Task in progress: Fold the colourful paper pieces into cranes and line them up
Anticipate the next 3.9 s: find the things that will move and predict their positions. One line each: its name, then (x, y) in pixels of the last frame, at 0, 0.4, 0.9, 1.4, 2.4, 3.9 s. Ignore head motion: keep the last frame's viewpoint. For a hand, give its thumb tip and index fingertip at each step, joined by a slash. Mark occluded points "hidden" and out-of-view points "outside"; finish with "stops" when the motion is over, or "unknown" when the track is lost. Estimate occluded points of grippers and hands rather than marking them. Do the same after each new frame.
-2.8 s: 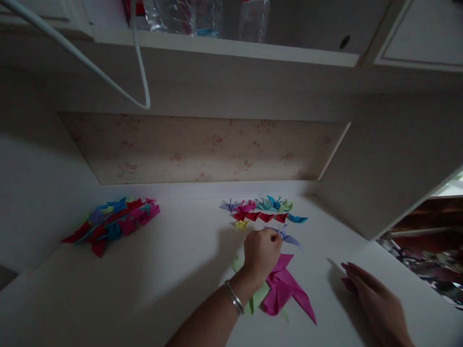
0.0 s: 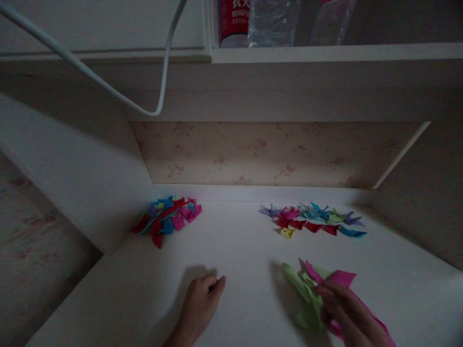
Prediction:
pink paper boat: (195, 209) (195, 209) (195, 209) (195, 209) hidden (220, 225)
left hand: (223, 276)/(214, 297) (224, 295)/(225, 308) (224, 296)/(226, 309) (226, 293)/(227, 309) (225, 285)/(226, 295) (224, 274)/(225, 284)

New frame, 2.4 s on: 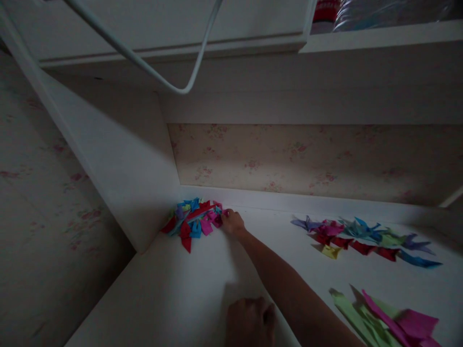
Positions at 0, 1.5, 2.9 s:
pink paper boat: hidden (255, 234) (291, 305)
left hand: (267, 307)/(268, 319) (268, 293)/(268, 306) (274, 295)/(268, 287)

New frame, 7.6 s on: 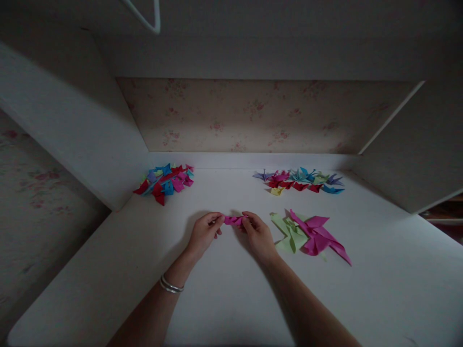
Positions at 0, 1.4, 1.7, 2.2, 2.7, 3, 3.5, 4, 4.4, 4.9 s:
pink paper boat: (234, 221) (294, 189) (293, 189) stops
pink paper boat: (188, 182) (188, 182) (188, 182) (188, 182) (188, 182) (189, 181) (195, 179) (245, 217) (242, 219) (239, 215)
left hand: (225, 217)/(225, 217) (224, 218)/(225, 223) (225, 219)/(225, 223) (225, 219)/(226, 224) (209, 197)/(211, 198) (192, 182)/(189, 178) (195, 184)/(197, 183) (238, 220)/(241, 225) (236, 218)/(237, 214) (232, 212)/(228, 208)
right hand: (244, 218)/(241, 214) (304, 191)/(299, 192) (302, 190)/(296, 190) (308, 185)/(302, 185) (242, 225)/(238, 223) (243, 223)/(239, 223) (242, 221)/(239, 219) (254, 209)/(250, 201) (249, 213)/(245, 215) (250, 213)/(246, 215)

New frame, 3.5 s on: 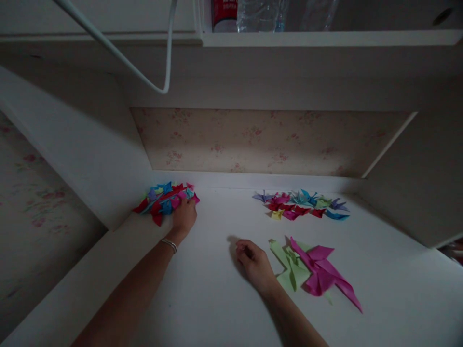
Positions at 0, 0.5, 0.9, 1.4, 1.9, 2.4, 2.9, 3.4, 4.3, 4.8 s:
pink paper boat: (194, 200) (242, 245) (238, 247) (235, 243) (236, 243) (236, 244) (237, 245) (274, 244) (307, 214) (309, 216)
left hand: (193, 205)/(195, 204) (233, 249)/(237, 255) (232, 246)/(233, 241) (227, 239)/(224, 234) (227, 240)/(224, 234) (229, 240)/(227, 234) (230, 241)/(229, 240) (264, 238)/(264, 242) (305, 213)/(304, 214) (302, 215)/(300, 216)
right hand: (238, 249)/(235, 247) (251, 237)/(248, 227) (245, 242)/(242, 243) (246, 242)/(243, 243) (247, 241)/(243, 243) (247, 242)/(244, 243) (247, 242)/(243, 245) (292, 249)/(289, 242) (268, 285)/(262, 287) (267, 285)/(261, 287)

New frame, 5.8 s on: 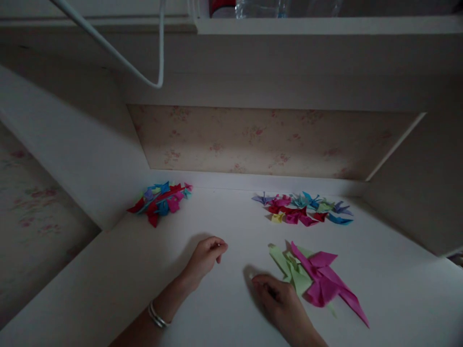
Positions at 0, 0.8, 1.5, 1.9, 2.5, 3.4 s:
left hand: (227, 245)/(228, 250) (227, 253)/(229, 258) stops
right hand: (258, 286)/(252, 289) (225, 247)/(221, 247) stops

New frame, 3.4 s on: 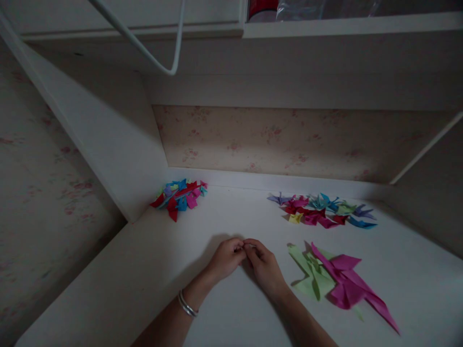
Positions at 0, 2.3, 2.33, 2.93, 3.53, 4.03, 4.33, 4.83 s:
blue origami piece with two points: (182, 203) (186, 208) (189, 208) (252, 234) (250, 234) (255, 238) stops
left hand: (247, 250)/(248, 255) (240, 236)/(242, 246) (239, 235)/(242, 245) (248, 243)/(248, 237) (247, 241)/(248, 245) (253, 245)/(253, 251) (254, 246)/(253, 254) (254, 247)/(253, 250)
right hand: (247, 245)/(241, 244) (190, 217)/(184, 206) (194, 218)/(187, 206) (261, 251)/(252, 236) (265, 253)/(257, 251) (260, 249)/(253, 252) stops

